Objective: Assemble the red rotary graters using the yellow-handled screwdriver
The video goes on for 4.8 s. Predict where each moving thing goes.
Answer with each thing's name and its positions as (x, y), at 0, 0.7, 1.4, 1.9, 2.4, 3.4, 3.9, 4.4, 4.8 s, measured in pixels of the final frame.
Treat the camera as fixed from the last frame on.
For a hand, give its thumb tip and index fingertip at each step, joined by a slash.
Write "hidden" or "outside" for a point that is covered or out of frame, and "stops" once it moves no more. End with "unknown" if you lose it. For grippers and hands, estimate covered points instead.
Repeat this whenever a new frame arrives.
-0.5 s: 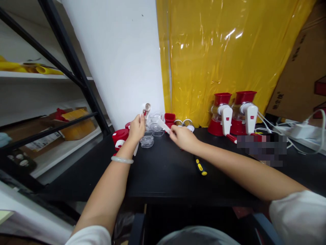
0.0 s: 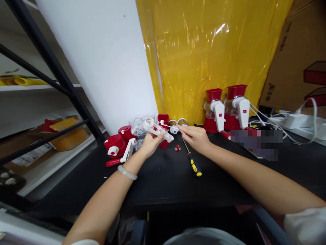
white crank handle with red grip: (158, 130) (165, 139) (166, 142) (166, 143) (166, 143) (167, 145) stops
flat white crank cover plate: (170, 127) (173, 139) (173, 141) (174, 142) stops
left hand: (164, 133)/(162, 129) (173, 144)/(172, 138) (172, 146)/(173, 138) (172, 146)/(174, 136) (171, 146)/(173, 136) (170, 145)/(173, 137) (172, 146)/(173, 137) (172, 145)/(173, 135) (172, 143)/(173, 134)
right hand: (181, 132)/(175, 127) (176, 141)/(172, 128) (172, 142)/(175, 146) stops

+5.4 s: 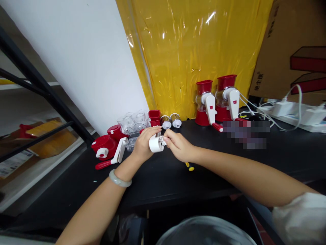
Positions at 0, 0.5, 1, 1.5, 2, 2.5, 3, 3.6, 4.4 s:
white crank handle with red grip: (156, 144) (156, 143) (156, 143) (155, 144) (155, 144) (156, 146) (151, 134) (154, 128) (156, 128)
left hand: (162, 141)/(162, 131) (162, 141)/(162, 131) (162, 142)/(162, 131) (162, 142)/(162, 133) (163, 144)/(163, 132) (165, 146)/(165, 134) (162, 137)/(158, 127) stops
right hand: (163, 139)/(167, 143) (163, 140)/(167, 144) (163, 141)/(166, 144) (162, 143)/(164, 145) (162, 143)/(163, 146) (161, 148)/(163, 149) (165, 140)/(165, 140) (167, 135)/(165, 129) (160, 147)/(163, 144)

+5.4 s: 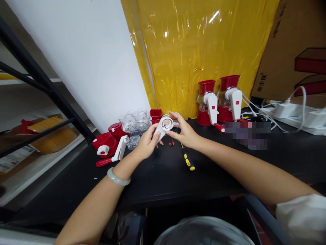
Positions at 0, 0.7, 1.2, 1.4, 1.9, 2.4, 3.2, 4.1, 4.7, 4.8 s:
white crank handle with red grip: (162, 128) (165, 132) (164, 134) (164, 134) (163, 131) (161, 132) (161, 140) stops
small metal screw: hidden hidden hidden hidden hidden hidden (175, 143) (167, 137) stops
left hand: (161, 133)/(162, 125) (163, 136)/(164, 132) (160, 133)/(161, 139) (159, 133)/(160, 140) (158, 131)/(158, 138) (159, 133)/(156, 139) (163, 142)/(156, 144) (168, 141)/(164, 139) (168, 142)/(166, 141) (167, 141)/(165, 141)
right hand: (166, 134)/(167, 114) (165, 135)/(165, 128) (164, 140)/(164, 123) (165, 138)/(164, 125) (166, 133)/(166, 121) (175, 141)/(173, 138) (176, 140)/(175, 142) (168, 139)/(169, 138) stops

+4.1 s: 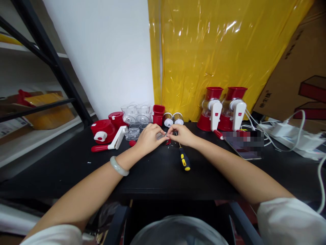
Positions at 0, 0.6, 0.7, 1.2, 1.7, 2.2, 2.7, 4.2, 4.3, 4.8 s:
white crank handle with red grip: (159, 136) (160, 138) (160, 137) (160, 137) (154, 142) stops
yellow and black screwdriver: (182, 156) (182, 156) (182, 156) (182, 156) (200, 147) (195, 126) (193, 130) stops
left hand: (168, 138)/(164, 135) (167, 139)/(165, 139) (167, 139)/(165, 138) (167, 139)/(166, 138) (165, 137)/(166, 136) (158, 130)/(158, 131) (157, 131)/(157, 132) stops
right hand: (167, 137)/(168, 136) (166, 138)/(167, 138) (166, 137)/(167, 136) (176, 152)/(189, 155) (194, 146)/(202, 148) (194, 130)/(197, 127) (193, 133)/(195, 130) stops

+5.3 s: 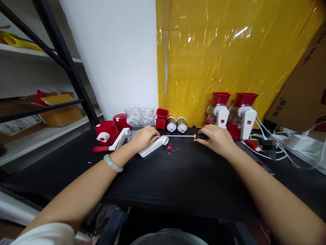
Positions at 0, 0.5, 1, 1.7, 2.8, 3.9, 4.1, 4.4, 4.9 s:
white crank handle with red grip: (154, 146) (154, 146) (154, 145) (153, 136) stops
yellow and black screwdriver: (195, 136) (195, 136) (196, 134) (203, 125) (200, 132) (198, 133) (198, 134) (197, 133) (197, 131)
left hand: (158, 136)/(158, 137) (158, 136)/(158, 137) (161, 139)/(159, 128) (157, 136)/(154, 133) (159, 137)/(158, 132) stops
right hand: (196, 138)/(200, 135) (196, 139)/(200, 135) (197, 137)/(202, 134) (203, 130)/(207, 127) (201, 135)/(204, 132) (199, 136)/(202, 134) (198, 137)/(201, 133) (200, 134)/(203, 128) (201, 131)/(203, 130)

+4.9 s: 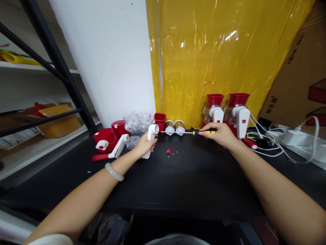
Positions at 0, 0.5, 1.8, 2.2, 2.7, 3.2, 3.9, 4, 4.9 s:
white crank handle with red grip: (151, 140) (149, 137) (151, 144) stops
left hand: (158, 140)/(156, 136) (156, 138)/(154, 134) (157, 130)/(157, 138) (157, 131)/(158, 138) (158, 132)/(158, 143) stops
right hand: (199, 133)/(200, 132) (202, 127)/(203, 125) (210, 125)/(212, 120) (208, 125)/(211, 122) (212, 118)/(212, 122) (211, 124)/(209, 122) (210, 120)/(210, 123) stops

